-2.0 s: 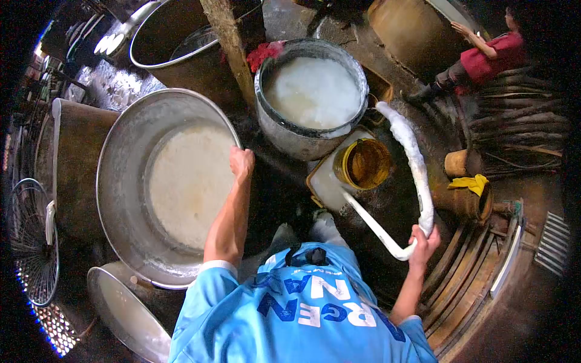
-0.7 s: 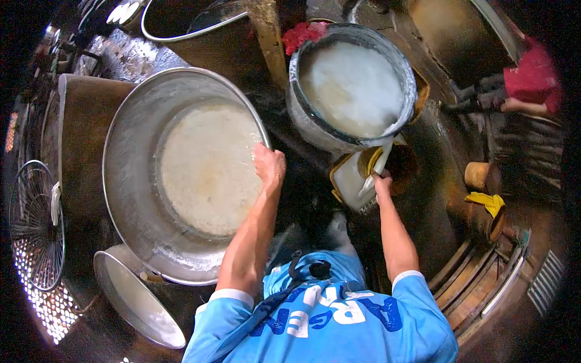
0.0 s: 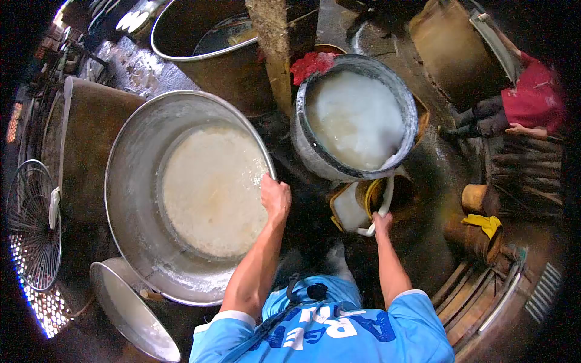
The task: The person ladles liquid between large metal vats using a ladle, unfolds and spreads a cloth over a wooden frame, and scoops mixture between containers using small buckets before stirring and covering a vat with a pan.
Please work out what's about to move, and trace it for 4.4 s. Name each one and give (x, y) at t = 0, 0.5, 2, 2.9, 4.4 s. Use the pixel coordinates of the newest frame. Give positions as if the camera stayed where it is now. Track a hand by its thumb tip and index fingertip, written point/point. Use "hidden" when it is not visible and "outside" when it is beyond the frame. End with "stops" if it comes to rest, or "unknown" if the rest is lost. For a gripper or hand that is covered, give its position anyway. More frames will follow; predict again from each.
white bent siphon hose: (387, 200) (366, 199) (411, 129) stops
round woven strainer: hidden hidden (436, 260) (444, 236) hidden
left hand: (278, 185)/(271, 179) (280, 184)/(273, 179) (419, 279)/(418, 274) (463, 217)/(462, 214) (452, 118)/(448, 118)
right hand: (375, 213)/(379, 213) (347, 214)/(353, 217) (424, 323)/(422, 321) (483, 258)/(481, 261) (459, 74)/(456, 73)

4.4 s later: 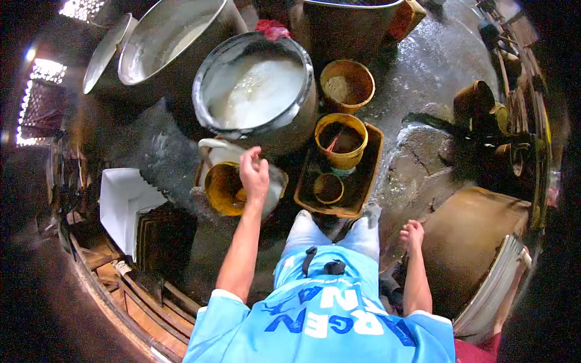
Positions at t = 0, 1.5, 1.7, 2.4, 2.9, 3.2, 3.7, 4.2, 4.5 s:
rectangular yellow-brown tub: (339, 171) (344, 178) (343, 182) (339, 193) (345, 200) (349, 202) (348, 202) (352, 191) (345, 171)
pale yellow pail with red handle: (341, 141) (351, 164) (351, 171) (340, 187) (363, 193) (367, 191) (366, 192) (366, 178) (354, 155)
small yellow-brown cup: (329, 188) (321, 193) (317, 197) (303, 204) (313, 199) (316, 199) (317, 199) (320, 195) (321, 186)
left hand: (264, 160)/(259, 152) (305, 99)/(300, 78) (304, 100)/(298, 80) (304, 101)/(294, 83) (304, 101)/(292, 84) (303, 101)/(292, 84) (303, 102)/(291, 89) stops
right hand: (409, 224)/(410, 220) (394, 168)/(393, 162) (394, 178)/(394, 172) (391, 202)/(393, 193) (396, 219)/(398, 212) (399, 219)/(401, 212) (399, 217)/(401, 211) (403, 194)/(404, 187) (394, 155)/(392, 147)

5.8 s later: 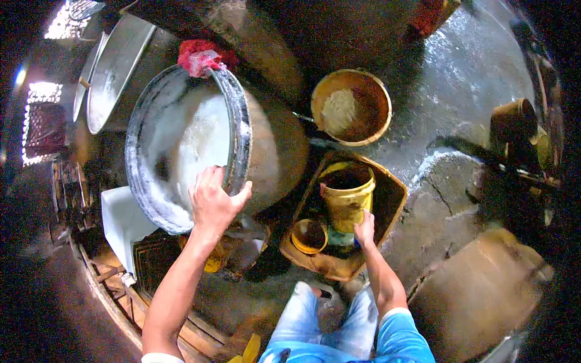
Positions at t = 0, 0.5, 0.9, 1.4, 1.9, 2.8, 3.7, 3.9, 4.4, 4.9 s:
wide orange bucket with residue: (350, 107) (350, 107) (349, 112) (399, 139) (415, 148) (396, 115) (340, 114) (349, 119) (355, 134) (355, 134)
left hand: (245, 184)/(224, 171) (249, 182)/(231, 164) (251, 177)/(238, 159) (244, 182)/(233, 162) (247, 177)/(235, 158) (237, 181)/(225, 165) (236, 187)/(222, 167) (237, 187)/(221, 167) (222, 238)/(191, 213) (257, 343)/(257, 342)
right hand: (359, 220)/(368, 207) (386, 131)/(392, 128) (386, 123)/(390, 119) (425, 159)/(427, 156) (436, 175)/(440, 172) (415, 151)/(414, 158) (378, 137)/(376, 134) (384, 143)/(383, 140) (386, 193)/(385, 185) (261, 290)/(262, 283)

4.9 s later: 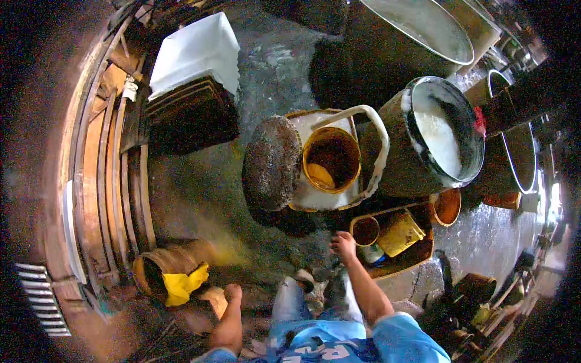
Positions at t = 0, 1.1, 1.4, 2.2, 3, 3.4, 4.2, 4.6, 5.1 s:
stained yellow bucket with wire handle: (330, 160) (341, 154) (342, 155) (337, 157) (349, 162) (394, 151) (443, 141) (454, 133) (471, 173)
left hand: (242, 281)/(240, 280) (310, 143)/(310, 139) (321, 142)/(324, 137) (320, 140)/(322, 139) (361, 162)/(353, 164) (454, 142)/(439, 145) (492, 98)/(487, 98) (474, 79)/(468, 82) (480, 113)/(472, 113)
right hand: (339, 237)/(340, 233) (338, 147)/(346, 155) (332, 141)/(343, 150) (327, 147)/(335, 151) (347, 196)/(350, 198) (401, 209)/(398, 206) (502, 99)/(495, 100) (484, 74)/(479, 80) (475, 221)/(476, 229)

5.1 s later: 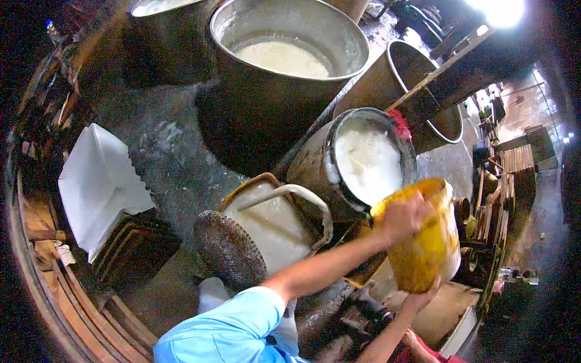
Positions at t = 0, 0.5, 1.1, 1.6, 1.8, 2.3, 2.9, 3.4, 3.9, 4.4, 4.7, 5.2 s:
stained yellow bucket with wire handle: (419, 234) (295, 251) (273, 232) (275, 231) (272, 223) (289, 230) (360, 273) (448, 272) (517, 206) (363, 265) (287, 257) (282, 239)
left hand: (424, 208)/(416, 206) (302, 231)/(295, 232) (268, 213)/(264, 215) (278, 218)/(276, 215) (286, 221)/(282, 219) (308, 254)/(301, 249) (407, 311)/(406, 295) (482, 237)/(478, 216) (482, 176)/(464, 171) (372, 275)/(374, 266) (293, 240)/(284, 234) (280, 221)/(272, 217)
right hand: (432, 279)/(435, 270) (320, 275)/(321, 268) (293, 240)/(293, 240) (292, 243)/(286, 242) (289, 243)/(282, 241) (297, 264)/(289, 260) (353, 316)/(347, 303) (467, 319)/(471, 309) (543, 247)/(555, 222) (359, 315)/(359, 307) (306, 279)/(310, 281) (301, 247)/(306, 249)

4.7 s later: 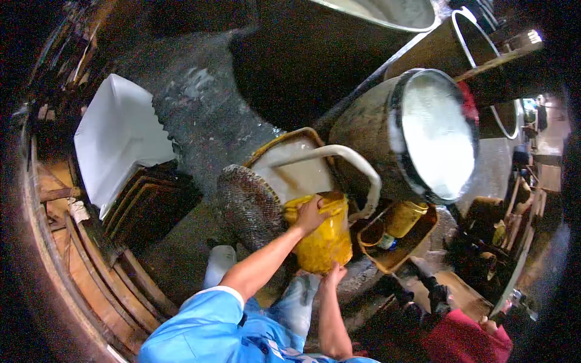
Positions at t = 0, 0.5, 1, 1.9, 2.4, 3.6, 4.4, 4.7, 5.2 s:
stained yellow bucket with wire handle: (320, 232) (316, 207) (304, 197) (342, 229) (428, 301) hidden (334, 342) (324, 302) (331, 247)
left hand: (332, 214)/(322, 205) (316, 186)/(308, 180) (309, 185)/(302, 177) (363, 288)/(362, 273) (448, 362)/(458, 347) unknown
right hand: (337, 261)/(340, 263) (335, 219)/(339, 222) (321, 212)/(312, 211) (328, 284)/(322, 277) (392, 343)/(392, 319) unknown

